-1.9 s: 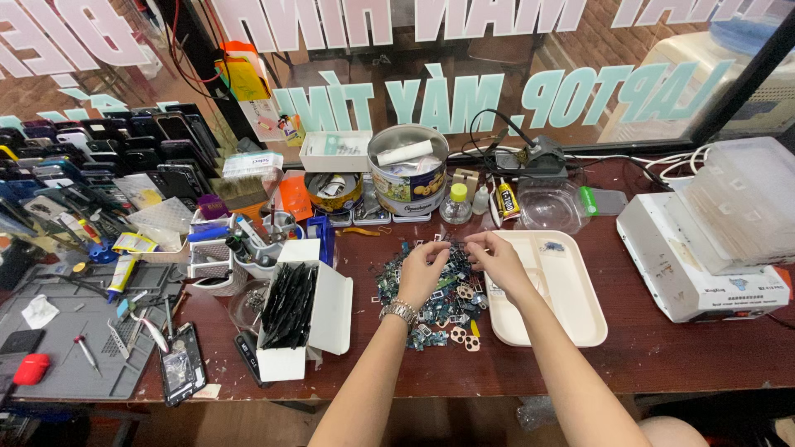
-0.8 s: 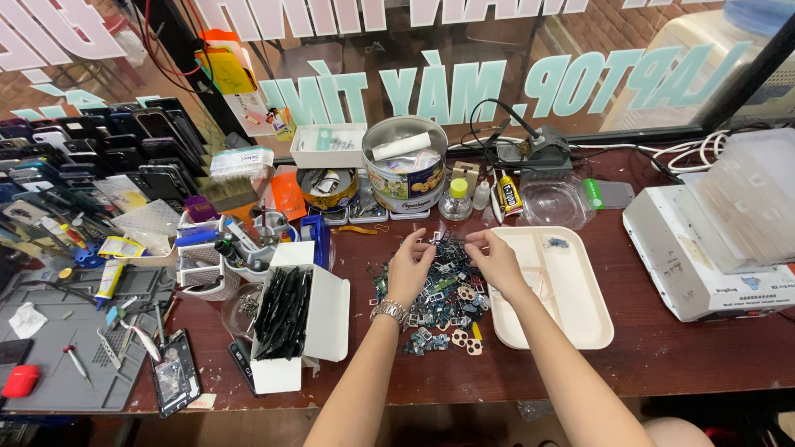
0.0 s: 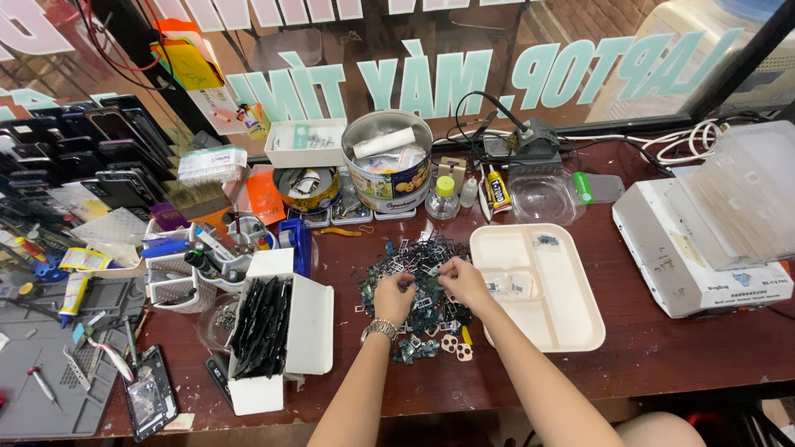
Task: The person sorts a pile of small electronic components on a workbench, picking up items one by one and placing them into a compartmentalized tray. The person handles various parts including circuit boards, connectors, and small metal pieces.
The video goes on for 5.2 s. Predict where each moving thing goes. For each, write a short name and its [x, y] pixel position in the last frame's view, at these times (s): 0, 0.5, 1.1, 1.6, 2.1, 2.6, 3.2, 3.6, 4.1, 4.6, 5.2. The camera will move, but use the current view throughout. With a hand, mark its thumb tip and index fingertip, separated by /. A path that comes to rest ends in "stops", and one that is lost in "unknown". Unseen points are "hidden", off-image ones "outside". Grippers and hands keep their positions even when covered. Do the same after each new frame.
narrow green circuit board: hidden [471, 271] [557, 288] [564, 321] [569, 322] stops
left hand: [414, 286]/[411, 278] [464, 275]/[463, 271] [546, 290]/[552, 281] [552, 303]/[563, 300] [505, 279]/[508, 272] [408, 276]/[410, 273] [422, 281]/[419, 277] [429, 282]/[424, 277] [409, 289]/[407, 284] [425, 302]/[422, 293] [438, 279]/[438, 282]
right hand: [440, 280]/[443, 274] [485, 270]/[482, 265] [576, 284]/[574, 279] [591, 315]/[582, 313] [513, 273]/[512, 267] [443, 273]/[442, 266] [444, 278]/[452, 270] [440, 285]/[445, 276] [435, 295]/[442, 282] [436, 291]/[440, 283] [444, 280]/[442, 278]

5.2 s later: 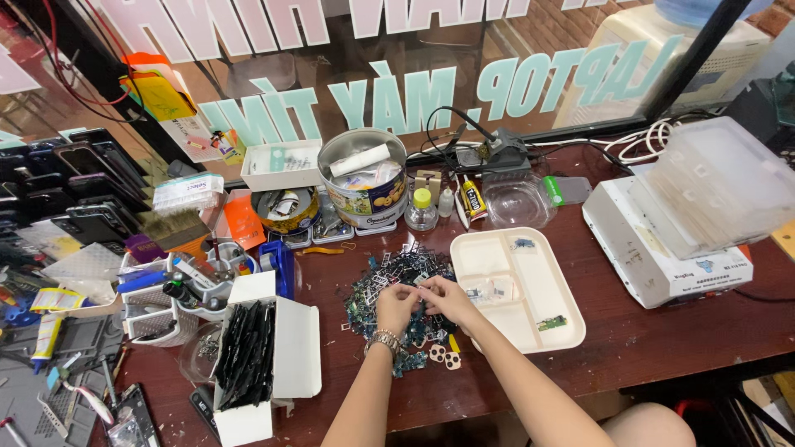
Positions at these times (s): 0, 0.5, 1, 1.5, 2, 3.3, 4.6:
left hand: [417, 291]/[417, 293] [467, 288]/[467, 283] [467, 286]/[466, 286] [471, 294]/[469, 293] [462, 297]/[463, 295] [466, 310]/[467, 308] [389, 317]/[378, 313]
right hand: [422, 291]/[420, 289] [486, 278]/[482, 281] [499, 270]/[487, 275] [483, 288]/[482, 287] [491, 286]/[490, 285] [485, 311]/[481, 307] [401, 305]/[404, 293]

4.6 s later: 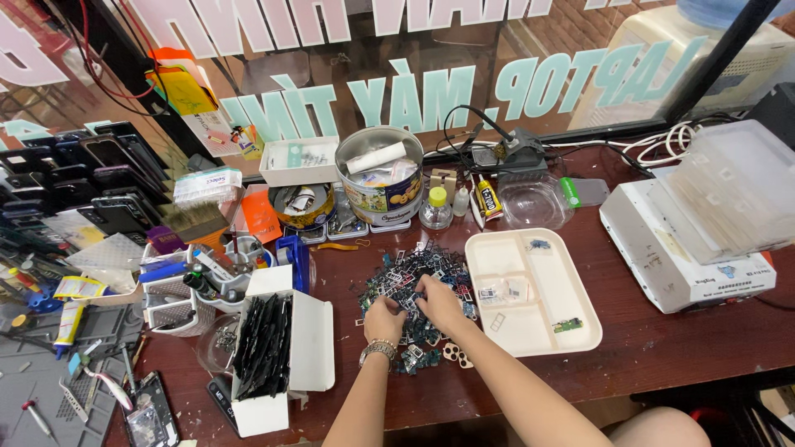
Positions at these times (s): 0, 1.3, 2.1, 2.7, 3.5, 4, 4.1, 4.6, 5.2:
cream compartment tray: [533, 292] [533, 292] [533, 292] [533, 292] [533, 292] [533, 292] [533, 292] [532, 292] [555, 292]
small clear zip bag with parts: [501, 293] [501, 293] [503, 284] [545, 254] [529, 226] [517, 224] [520, 224] [545, 288] [545, 288]
left hand: [405, 313]/[394, 309] [472, 287]/[474, 280] [477, 283]/[479, 281] [483, 282]/[482, 282] [472, 282]/[468, 261] [466, 289]/[471, 272] [467, 290]/[473, 272] [475, 295]/[475, 283] [475, 295]/[483, 286]
right hand: [417, 302]/[421, 289] [503, 263]/[502, 262] [508, 277]/[508, 271] [519, 273]/[531, 267] [506, 245]/[513, 236] [497, 265]/[489, 251] [497, 272]/[491, 250] [538, 277]/[532, 270] [537, 284]/[531, 274]

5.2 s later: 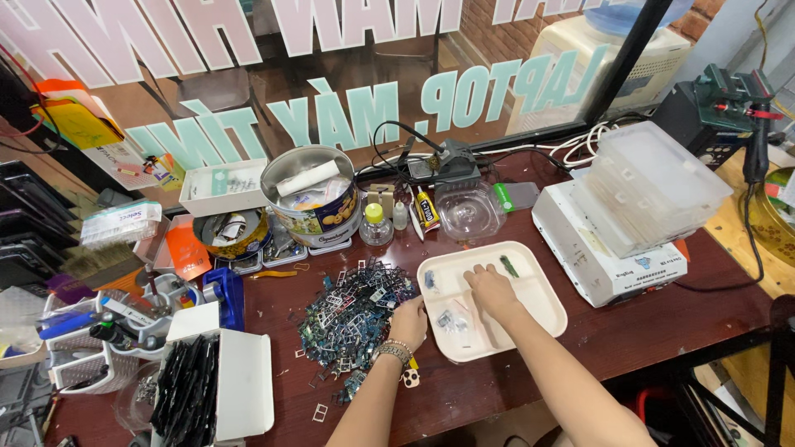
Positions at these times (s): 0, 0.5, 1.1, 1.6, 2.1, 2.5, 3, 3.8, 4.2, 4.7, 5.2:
cream compartment tray: [491, 300] [490, 291] [503, 288] [483, 295] stops
black SIM card tray: hidden hidden hidden hidden hidden hidden hidden [406, 288] [397, 291] [417, 287] [459, 293]
left hand: [420, 310]/[428, 299] [411, 310]/[412, 302] [445, 338]/[439, 319] [423, 329]/[418, 319] [423, 314]/[425, 311] [413, 312]/[411, 307] [413, 311]/[411, 309] [404, 293]/[403, 289] [392, 293]/[390, 289] [421, 289]/[419, 287] [454, 296]/[454, 292]
right hand: [479, 291]/[472, 282] [481, 282]/[472, 271] [493, 281]/[484, 271] [477, 286]/[470, 276] [486, 288]/[480, 275] [471, 290]/[466, 277] [443, 297]/[443, 293] [412, 292]/[410, 287] [402, 293]/[402, 292] [426, 287]/[422, 286] [466, 289]/[463, 287]

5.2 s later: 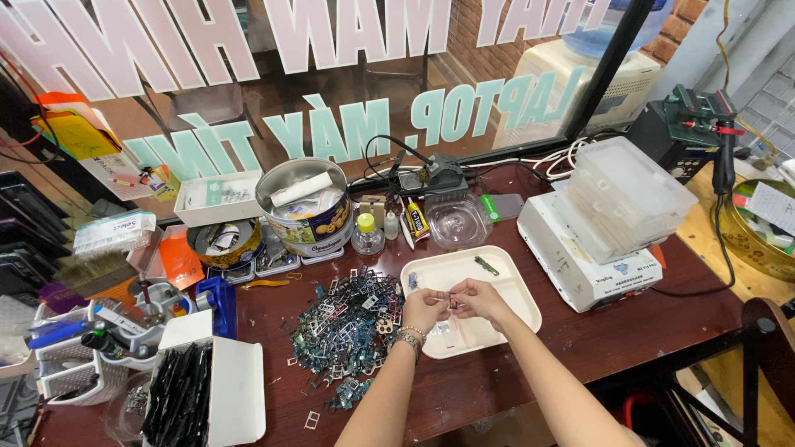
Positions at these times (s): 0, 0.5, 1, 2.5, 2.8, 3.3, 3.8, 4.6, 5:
black SIM card tray: [450, 300] [464, 302] [446, 306] hidden [500, 323] stops
left hand: [445, 305]/[445, 300] [436, 305]/[436, 301] [399, 296]/[400, 293] [444, 301]/[448, 295] [417, 321]/[420, 316] [399, 314]/[404, 308] [334, 327]/[334, 324] [352, 337]/[344, 326] [346, 326]/[341, 322]
right hand: [457, 297]/[453, 296] [466, 295]/[463, 294] [449, 299]/[447, 299] [474, 305]/[474, 303] [451, 333]/[450, 327] [429, 318]/[429, 314] [386, 313]/[382, 311] [369, 334]/[364, 322] [366, 327]/[366, 321]

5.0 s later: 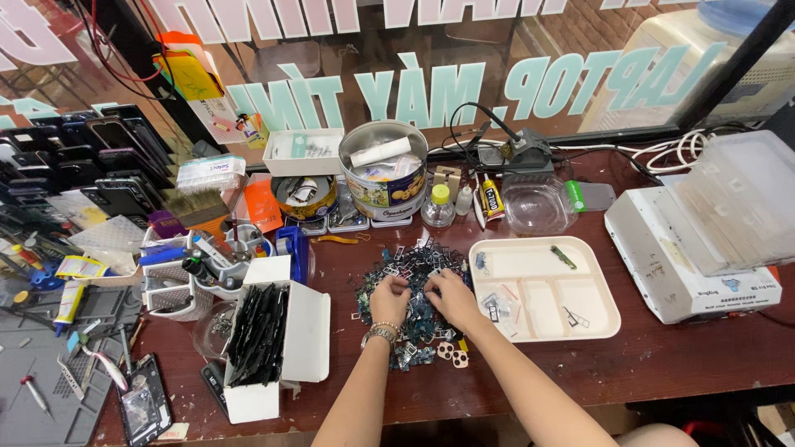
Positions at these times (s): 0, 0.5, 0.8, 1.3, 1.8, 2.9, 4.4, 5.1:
blue SIM card tray: hidden hidden hidden hidden hidden [560, 280] [566, 312] [566, 312]
small blue circuit board: [429, 292] [481, 257] [478, 263] hidden hidden [474, 276] stops
left hand: [409, 290]/[405, 285] [441, 279]/[441, 267] [448, 275]/[446, 269] [404, 271]/[404, 269] [427, 278]/[421, 271] [548, 293]/[550, 286] [463, 334]/[466, 324] [416, 310]/[414, 302]
right hand: [429, 294]/[430, 288] [485, 263]/[485, 254] [477, 261]/[478, 255] [464, 266]/[462, 265] [467, 267]/[463, 266] [560, 280]/[560, 275] [476, 321]/[481, 304] [453, 304]/[446, 295]

